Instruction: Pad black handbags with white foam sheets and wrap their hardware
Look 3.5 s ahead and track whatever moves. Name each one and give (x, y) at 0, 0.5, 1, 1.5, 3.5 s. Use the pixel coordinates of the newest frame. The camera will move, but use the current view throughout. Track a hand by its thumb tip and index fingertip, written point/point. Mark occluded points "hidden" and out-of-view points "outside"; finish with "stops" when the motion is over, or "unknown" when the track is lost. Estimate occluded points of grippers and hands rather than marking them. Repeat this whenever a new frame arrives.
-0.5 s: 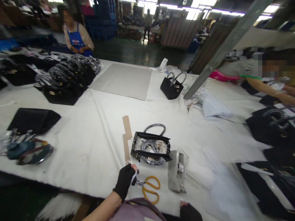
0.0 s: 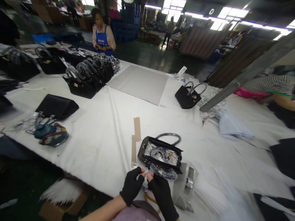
white paper tag: (143, 174) (141, 175) (141, 177) (141, 183) (143, 163)
left hand: (144, 172)/(145, 172) (144, 173)/(145, 174) (144, 174)/(146, 172) (148, 171)/(147, 179) (141, 163)/(140, 151)
right hand: (149, 173)/(148, 182) (147, 173)/(146, 176) (147, 175)/(145, 177) (150, 173)/(150, 177) (177, 176)/(182, 169)

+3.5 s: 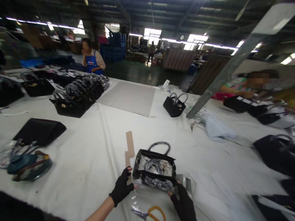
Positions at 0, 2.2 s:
black handbag with gold clasp: (154, 170) (150, 194)
white paper tag: (136, 183) (138, 167)
left hand: (135, 184)/(133, 169) (151, 185)/(157, 175)
right hand: (173, 192)/(178, 183) (173, 184)/(169, 181)

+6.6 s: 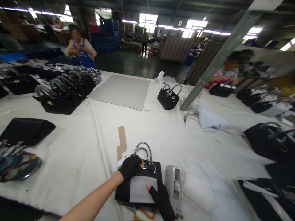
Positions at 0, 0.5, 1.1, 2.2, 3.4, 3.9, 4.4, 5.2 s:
white foam sheet: (143, 189) (143, 189) (142, 189) (139, 186) stops
left hand: (142, 163)/(142, 163) (145, 165)/(144, 166) (144, 164)/(143, 164) (133, 172)/(135, 171) (137, 176)/(142, 170) (142, 173)/(145, 170) (140, 180)/(147, 175) (142, 171)/(143, 169)
right hand: (149, 183)/(150, 178) (149, 183)/(150, 179) (149, 183)/(150, 178) (148, 180)/(150, 174) (159, 166)/(156, 165) (149, 168)/(145, 160) (143, 161)/(142, 161) (148, 178)/(143, 169)

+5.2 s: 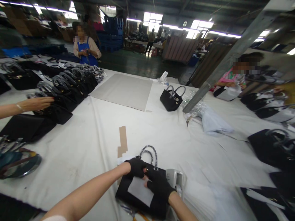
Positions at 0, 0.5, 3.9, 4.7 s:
black handbag with gold clasp: (143, 189) (143, 189) (144, 195) (145, 195)
white foam sheet: (142, 190) (143, 174) (146, 178) (145, 179)
left hand: (143, 175)/(144, 172) (142, 156)/(136, 166) (142, 174)/(144, 168) (134, 154)/(136, 164)

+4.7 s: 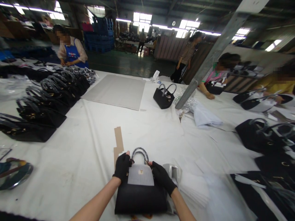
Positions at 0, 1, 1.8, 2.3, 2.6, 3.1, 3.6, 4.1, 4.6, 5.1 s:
black handbag with gold clasp: (141, 190) (143, 190) (141, 189) (140, 190) (140, 190) (140, 190) (141, 189) (138, 191) (136, 196) (136, 197)
white foam sheet: (141, 175) (143, 175) (140, 176) (139, 176) (138, 177) (140, 178) (140, 178) (138, 179) (139, 185) (135, 184)
left hand: (130, 152)/(131, 161) (147, 190)/(151, 175) (135, 174)/(139, 169) (134, 164)/(135, 163) (136, 165)/(138, 165) (138, 168)/(139, 169) (138, 170)/(140, 166) (139, 173)/(139, 174) (137, 179)/(141, 177) (136, 174)/(139, 174)

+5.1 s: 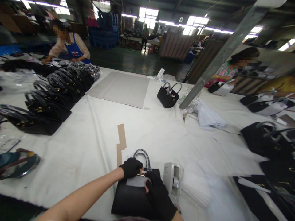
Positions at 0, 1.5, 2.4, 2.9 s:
white foam sheet: (137, 180) (134, 173) (145, 174) (143, 175)
right hand: (149, 185)/(145, 181) (142, 176)/(139, 172) (147, 179)/(144, 174) (147, 176)/(145, 174)

